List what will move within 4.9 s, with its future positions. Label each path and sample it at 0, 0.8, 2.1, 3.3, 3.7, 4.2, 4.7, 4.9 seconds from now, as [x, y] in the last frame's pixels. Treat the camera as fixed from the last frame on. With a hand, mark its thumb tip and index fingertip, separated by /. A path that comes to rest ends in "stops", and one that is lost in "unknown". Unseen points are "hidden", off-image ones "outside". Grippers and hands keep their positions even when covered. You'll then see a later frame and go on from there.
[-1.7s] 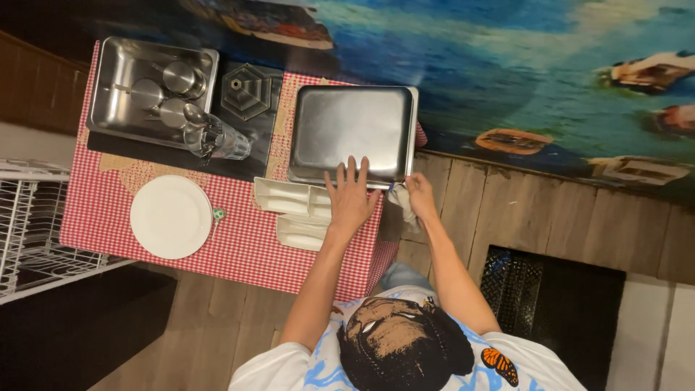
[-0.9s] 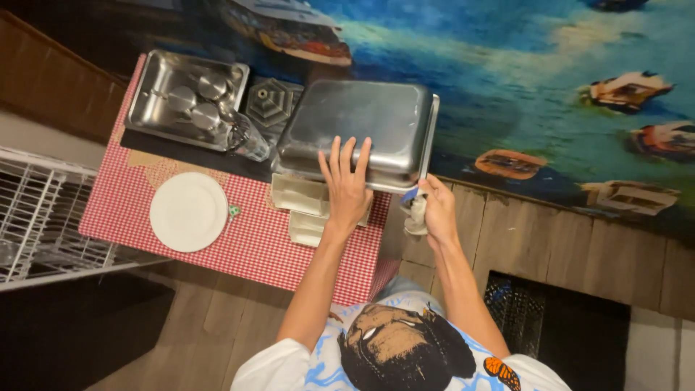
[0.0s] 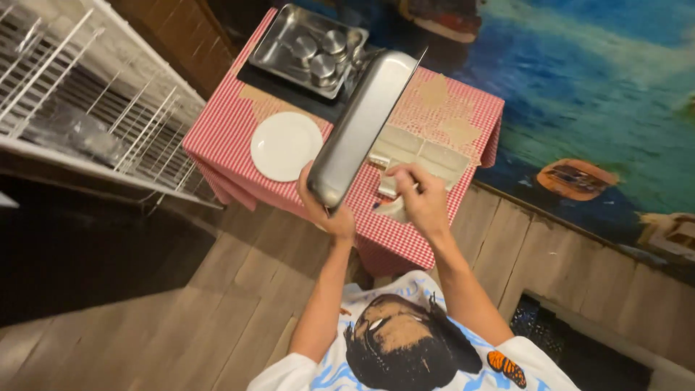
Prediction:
rectangular steel pan lid: [364, 130] [328, 162] [310, 157] [307, 187] [322, 193] [379, 210] [381, 210] [361, 205]
grey cloth with orange and blue patch: [391, 202] [370, 115] [254, 154] [362, 176] [367, 195] [334, 189] [327, 181] [392, 191]
left hand: [327, 183]/[307, 166] [297, 199]/[286, 179] [270, 187]/[264, 163] [256, 179]/[266, 171] [294, 182]/[287, 166] [321, 196]/[329, 172] [315, 203]/[328, 177] [314, 202]/[329, 174]
right hand: [396, 176]/[388, 174] [380, 122]/[381, 103] [263, 156]/[263, 146] [372, 183]/[359, 181] [357, 205]/[368, 190] [346, 210]/[337, 187] [326, 195]/[335, 176] [396, 203]/[400, 189]

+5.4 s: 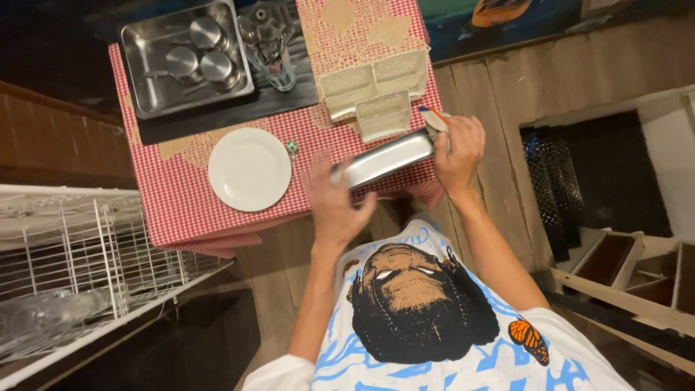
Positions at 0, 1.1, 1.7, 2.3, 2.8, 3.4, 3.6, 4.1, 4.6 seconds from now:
rectangular steel pan lid: [387, 161] [437, 146] [378, 163] [364, 165] [376, 152] [378, 165] [379, 165] [397, 162] [375, 164]
grey cloth with orange and blue patch: [433, 121] [449, 111] [363, 151] [334, 164] [344, 151] [428, 116] [435, 123] [429, 130] [425, 137]
left hand: [372, 194]/[345, 154] [391, 159]/[390, 133] [319, 174]/[316, 154] [314, 176]/[302, 155] [347, 176]/[313, 135] [399, 158]/[393, 118] [399, 160]/[399, 123] [369, 168]/[385, 133] [324, 179]/[327, 146]
right hand: [440, 134]/[441, 119] [466, 117]/[455, 105] [373, 169]/[371, 148] [337, 184]/[340, 150] [353, 158]/[351, 140] [435, 126]/[432, 120] [445, 133]/[438, 125] [443, 143]/[431, 133] [430, 146]/[436, 142]

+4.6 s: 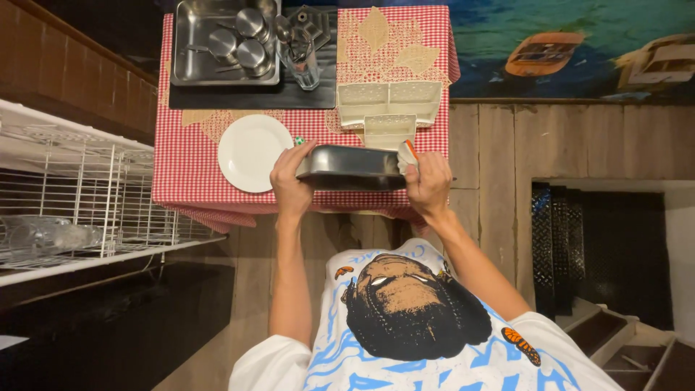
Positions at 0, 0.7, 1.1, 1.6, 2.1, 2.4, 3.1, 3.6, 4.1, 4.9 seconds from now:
rectangular steel pan lid: [354, 167] [342, 175] [346, 175] [361, 178] [443, 176] [483, 178] [465, 107] [442, 36] [422, 9] [406, 30]
grey cloth with orange and blue patch: [407, 155] [397, 165] [427, 166] [437, 177] [500, 203] [568, 170] [559, 99] [533, 2] outside [461, 17]
left hand: [305, 169]/[313, 139] [281, 174]/[283, 155] [278, 177]/[281, 158] [284, 177]/[288, 161] [364, 162]/[373, 147] [412, 155]/[414, 142] [394, 120]/[380, 72] [366, 34]/[368, 30] [373, 21]/[354, 10] [373, 35]/[345, 31]
right hand: [408, 164]/[416, 163] [404, 166]/[407, 170] [446, 157]/[429, 150] [450, 173]/[440, 165] [522, 178]/[505, 182] [549, 180]/[536, 173] [536, 111]/[532, 106] [521, 13]/[518, 9] outside [449, 17]/[453, 19]

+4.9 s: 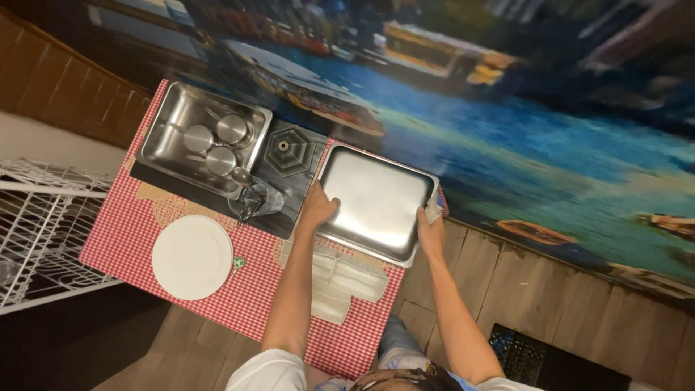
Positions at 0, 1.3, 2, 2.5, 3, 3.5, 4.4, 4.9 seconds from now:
grey cloth with orange and blue patch: [434, 210] [438, 249] [366, 331] [356, 321] [356, 303] [367, 294] [368, 298] [354, 307]
left hand: [337, 200]/[315, 179] [334, 233]/[323, 206] [314, 339]/[308, 321] [327, 291]/[318, 282] [334, 273]/[328, 278] [341, 265]/[336, 270] [333, 275]/[325, 271] [338, 339]/[286, 308]
right hand: [420, 209]/[429, 204] [427, 255]/[436, 243] [355, 333]/[365, 328] [351, 323]/[364, 312] [352, 309]/[362, 297] [362, 299]/[373, 288] [363, 297]/[375, 285] [351, 319]/[364, 309]

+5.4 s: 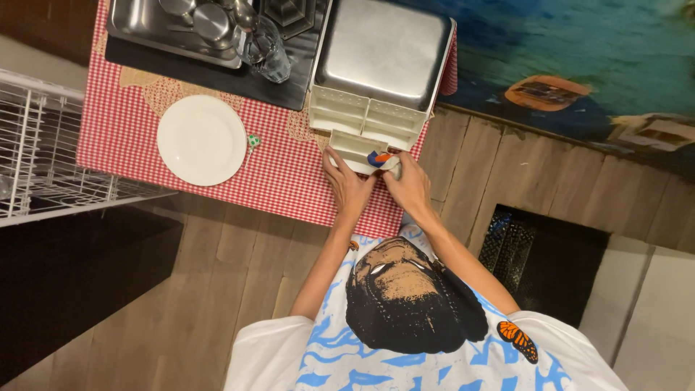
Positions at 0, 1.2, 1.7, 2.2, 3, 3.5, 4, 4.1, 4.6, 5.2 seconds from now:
grey cloth with orange and blue patch: [386, 163] [353, 226] [311, 230] [245, 180] [259, 158] [220, 175] [204, 244] [197, 247] [138, 247] [106, 265]
green and white ball-topped pick: [254, 141] [254, 141] [254, 141] [254, 141] [220, 157] [192, 170] hidden hidden hidden hidden
left hand: [375, 173]/[326, 147] [342, 218]/[342, 210] [286, 248]/[297, 246] [232, 198]/[231, 192] [249, 145]/[248, 135] [190, 176]/[179, 168] [183, 232]/[180, 219] [181, 236]/[181, 225] [119, 247]/[113, 233] [86, 272]/[70, 264]
right hand: [388, 171]/[395, 157] [343, 205]/[354, 209] [322, 214]/[322, 217] [262, 171]/[265, 177] [272, 155]/[270, 165] [222, 169]/[220, 172] [186, 230]/[195, 236] [178, 235]/[191, 247] [128, 244]/[132, 234] [86, 257]/[91, 249]

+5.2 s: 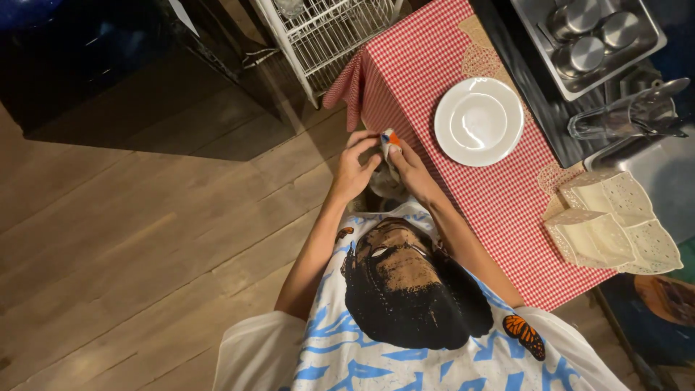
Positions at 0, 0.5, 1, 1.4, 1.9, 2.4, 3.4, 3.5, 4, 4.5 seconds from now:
grey cloth with orange and blue patch: [389, 163] [394, 132] [380, 117] [293, 87] [172, 46] [151, 36] [205, 37] [209, 28] [204, 33] [206, 56]
green and white ball-topped pick: hidden hidden [373, 102] [258, 92] [113, 48] [92, 21] [89, 13] stops
left hand: [380, 157]/[378, 141] [388, 132]/[385, 112] [378, 110]/[365, 87] [258, 94]/[236, 85] [104, 49]/[75, 50] [74, 14]/[64, 34] [90, 32]/[83, 39] [110, 42]/[98, 35] [167, 77]/[132, 40] [205, 115]/[148, 93]
right hand: [393, 146]/[383, 139] [389, 112]/[383, 122] [379, 73]/[372, 102] [294, 52]/[294, 72] [161, 42]/[169, 31] [124, 16]/outside [211, 2]/[212, 8] [227, 2]/[228, 0] [208, 20]/[200, 5] [211, 38]/[206, 18]

